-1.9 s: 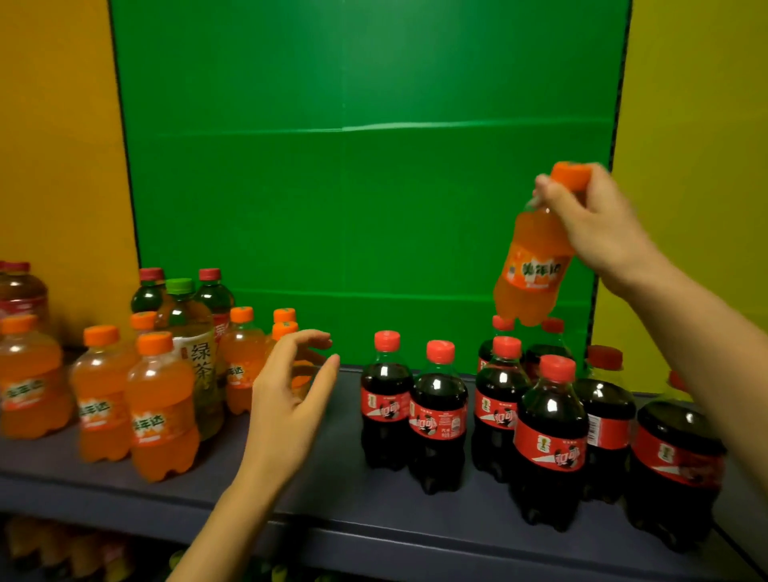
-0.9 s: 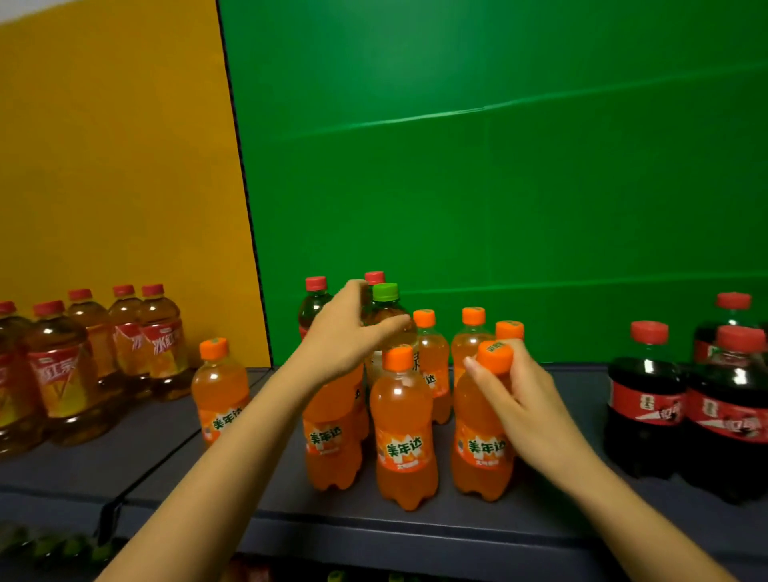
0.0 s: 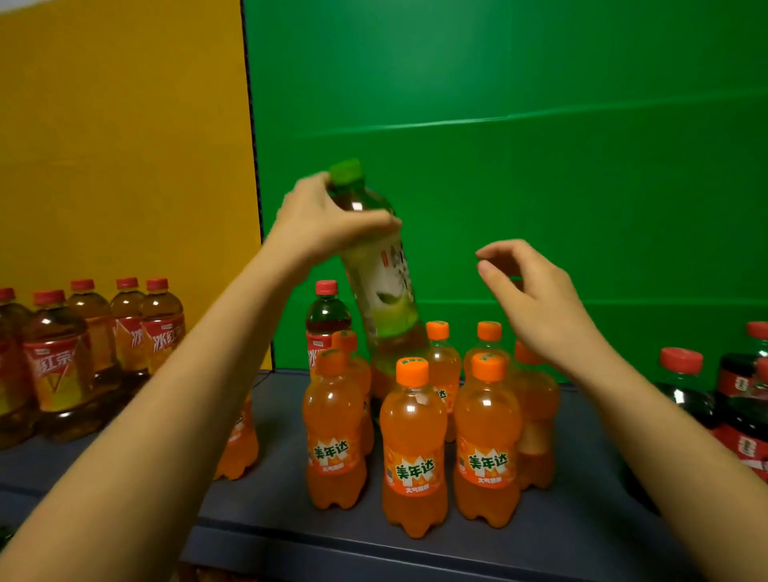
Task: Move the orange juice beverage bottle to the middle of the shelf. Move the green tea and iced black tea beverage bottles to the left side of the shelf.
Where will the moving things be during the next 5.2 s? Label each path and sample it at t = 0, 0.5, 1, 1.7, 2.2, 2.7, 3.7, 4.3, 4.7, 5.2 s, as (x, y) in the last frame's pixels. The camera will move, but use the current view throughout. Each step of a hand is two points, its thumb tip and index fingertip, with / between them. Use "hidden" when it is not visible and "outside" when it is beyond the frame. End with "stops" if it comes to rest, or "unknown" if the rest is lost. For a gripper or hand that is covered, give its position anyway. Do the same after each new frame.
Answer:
green tea bottle: (378, 276) (236, 296) (47, 322) outside outside outside outside outside stops
iced black tea bottle: (394, 314) (394, 314) (384, 347) (269, 135) outside (57, 357) (106, 358) stops
right hand: (477, 262)/(474, 250) (381, 315)/(404, 297) (374, 333)/(377, 304) (235, 82)/(273, 30) outside (9, 319)/(85, 278) outside/(111, 300) (57, 372)/(84, 349) (40, 409)/(47, 401) (189, 459)/(181, 452)

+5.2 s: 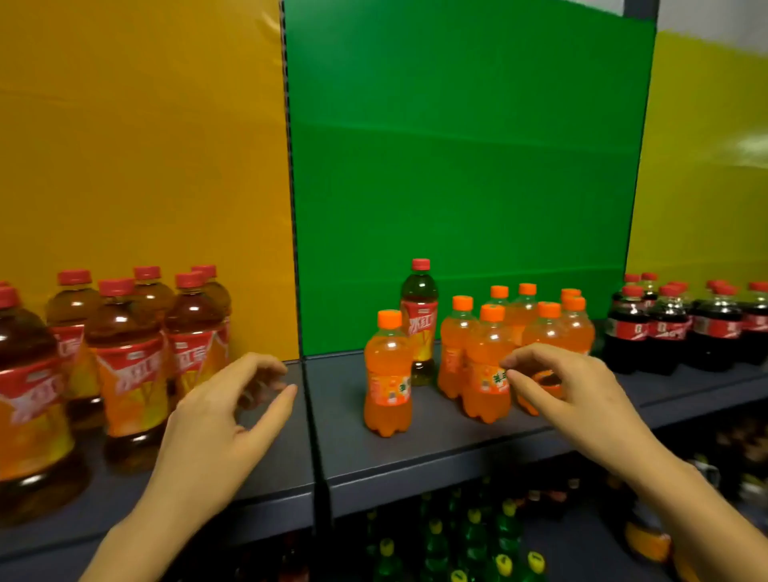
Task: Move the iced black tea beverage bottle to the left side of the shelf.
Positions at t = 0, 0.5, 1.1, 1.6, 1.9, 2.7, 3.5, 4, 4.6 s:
iced black tea bottle: (419, 322) (419, 322) (418, 321) (386, 209) (349, 202) (152, 397) (260, 363) (252, 350) (252, 350)
iced black tea bottle: (24, 408) (24, 408) (24, 408) (24, 408) (24, 408) (4, 409) (82, 391) (69, 384) (56, 394)
left hand: (297, 394)/(293, 381) (390, 267)/(378, 252) (419, 327)/(427, 301) (406, 217)/(385, 183) (377, 199)/(356, 157) (30, 411)/outside (86, 446)/(38, 373) (127, 415)/(12, 346) (74, 406)/(43, 358)
right hand: (505, 376)/(499, 372) (511, 287)/(505, 281) (476, 290)/(472, 290) (478, 244)/(470, 236) (362, 276)/(359, 233) (106, 455)/(155, 392) (233, 414)/(265, 364) (226, 399)/(246, 355) (219, 394)/(267, 334)

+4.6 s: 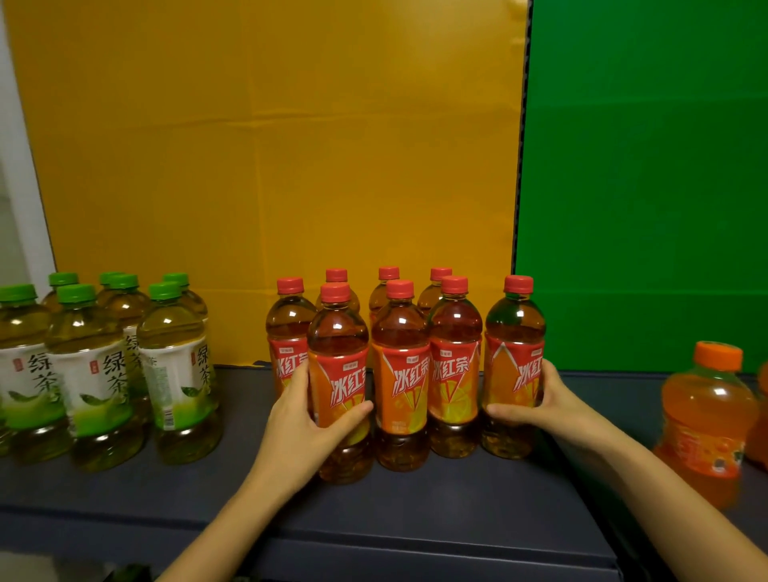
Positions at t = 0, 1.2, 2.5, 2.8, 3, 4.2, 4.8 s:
iced black tea bottle: (455, 367) (455, 367) (487, 376) (487, 375) (483, 374) (475, 365) (475, 365)
iced black tea bottle: (512, 367) (470, 303) (470, 303) (470, 303) (470, 303) hidden hidden
iced black tea bottle: (341, 384) (371, 369) stops
iced black tea bottle: (290, 354) (290, 355) (313, 364) (312, 362) (314, 366) stops
left hand: (373, 405)/(339, 351) (308, 406)/(318, 366) (351, 407)/(327, 343) (341, 410)/(327, 345) (347, 411)/(330, 343) unknown
right hand: (486, 413)/(509, 347) (509, 353)/(514, 315) (452, 409)/(460, 361) (457, 418)/(472, 360) (468, 428)/(475, 364) unknown

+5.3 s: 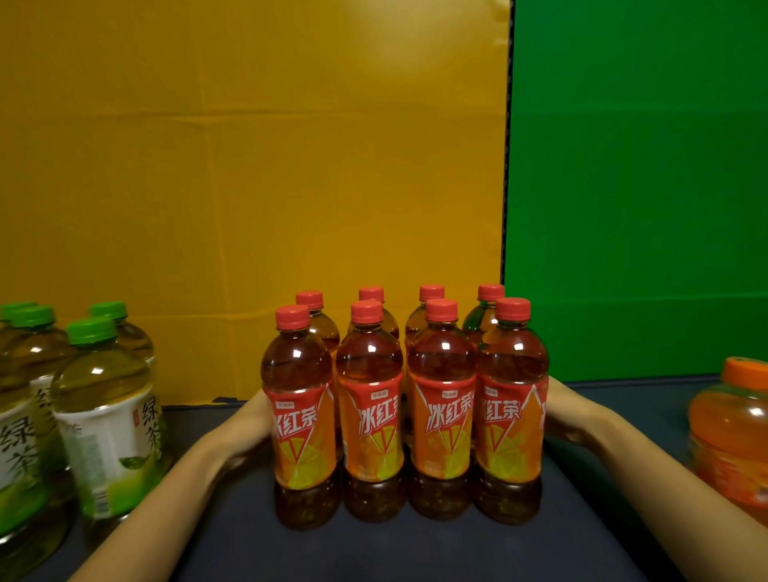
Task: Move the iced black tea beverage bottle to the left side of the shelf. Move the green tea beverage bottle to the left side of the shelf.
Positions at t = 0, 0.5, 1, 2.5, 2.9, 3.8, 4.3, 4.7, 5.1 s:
green tea bottle: (110, 432) (110, 432) (110, 432) (174, 391) (107, 384) stops
green tea bottle: (14, 468) (14, 468) (14, 468) (27, 445) (49, 451) (151, 432) (150, 432) (163, 426) (171, 422)
green tea bottle: (130, 342) (130, 342) (130, 342) (130, 342) (130, 342) (140, 388) (137, 388) (134, 397) (123, 396)
left hand: (309, 407)/(314, 408) (283, 420)/(292, 391) (57, 461)/(58, 451) (46, 519)/(32, 455) (52, 533)/(47, 459) (120, 432)/(95, 383) (129, 434)/(93, 390) (126, 443)/(104, 401) (133, 432)/(98, 415)
right hand: (483, 386)/(485, 386) (531, 361)/(527, 338) (370, 406)/(363, 401) (167, 433)/(215, 387) (148, 429)/(195, 375) (117, 480)/(153, 410) (118, 481)/(157, 412) (123, 479)/(187, 401) (124, 472)/(198, 397)

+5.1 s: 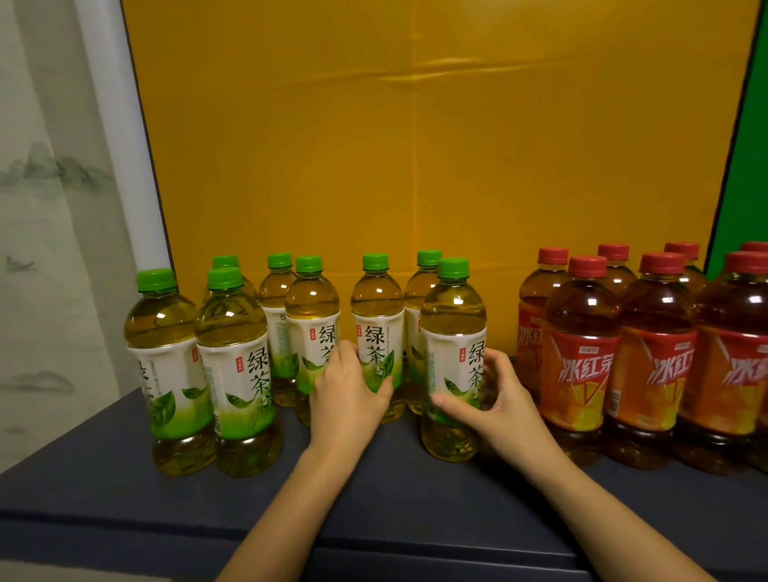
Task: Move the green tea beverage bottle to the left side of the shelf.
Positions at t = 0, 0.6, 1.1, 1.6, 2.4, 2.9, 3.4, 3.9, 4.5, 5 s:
green tea bottle: (238, 372) (238, 372) (237, 366) (337, 373) (378, 362) (387, 362) stops
green tea bottle: (378, 337) (352, 324) stops
left hand: (393, 369)/(362, 353) (303, 388)/(266, 366) (275, 400)/(212, 359) (361, 418)/(337, 363) (373, 403)/(352, 356) (284, 378)/(264, 341) (291, 365)/(277, 338) (297, 371)/(276, 353) (285, 371)/(258, 347) (284, 369)/(252, 347)
right hand: (432, 399)/(463, 341) (416, 393)/(460, 343) (423, 403)/(457, 346) (425, 411)/(458, 349) (421, 397)/(467, 341) (276, 406)/(304, 344) (288, 380)/(339, 333) (289, 383)/(347, 340) (294, 382)/(341, 340) (297, 380)/(334, 339)

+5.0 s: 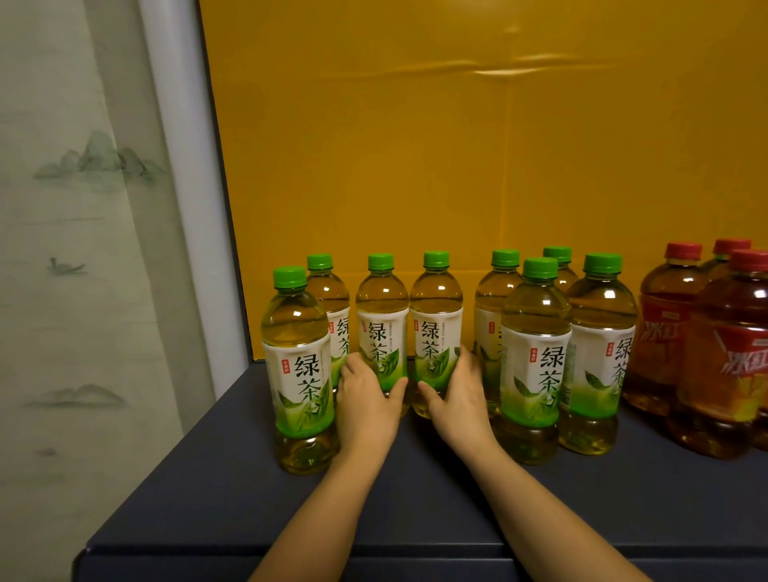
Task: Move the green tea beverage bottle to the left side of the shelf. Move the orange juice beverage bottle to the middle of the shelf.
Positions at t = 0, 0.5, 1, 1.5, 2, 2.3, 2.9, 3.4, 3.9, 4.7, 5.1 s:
green tea bottle: (298, 370) (298, 370) (260, 368) (221, 370) (220, 378) (260, 403) (373, 368) (382, 361) (419, 366) hidden hidden
green tea bottle: (328, 326) (328, 326) (328, 336) (319, 336) (308, 352) (360, 377) (448, 368) (447, 366) (492, 368) hidden hidden
left hand: (402, 373)/(360, 351) (385, 420)/(371, 390) (289, 402)/(241, 364) (245, 412)/(214, 368) (245, 424)/(216, 378) (301, 470)/(265, 398) (406, 418)/(368, 363) (409, 410)/(373, 368) (549, 474)/(527, 423) outside outside
right hand: (419, 383)/(450, 339) (415, 394)/(453, 333) (327, 384)/(349, 327) (294, 381)/(345, 334) (275, 397)/(326, 350) (319, 431)/(376, 373) (412, 415)/(465, 362) (412, 411)/(467, 364) outside/(735, 516) unknown

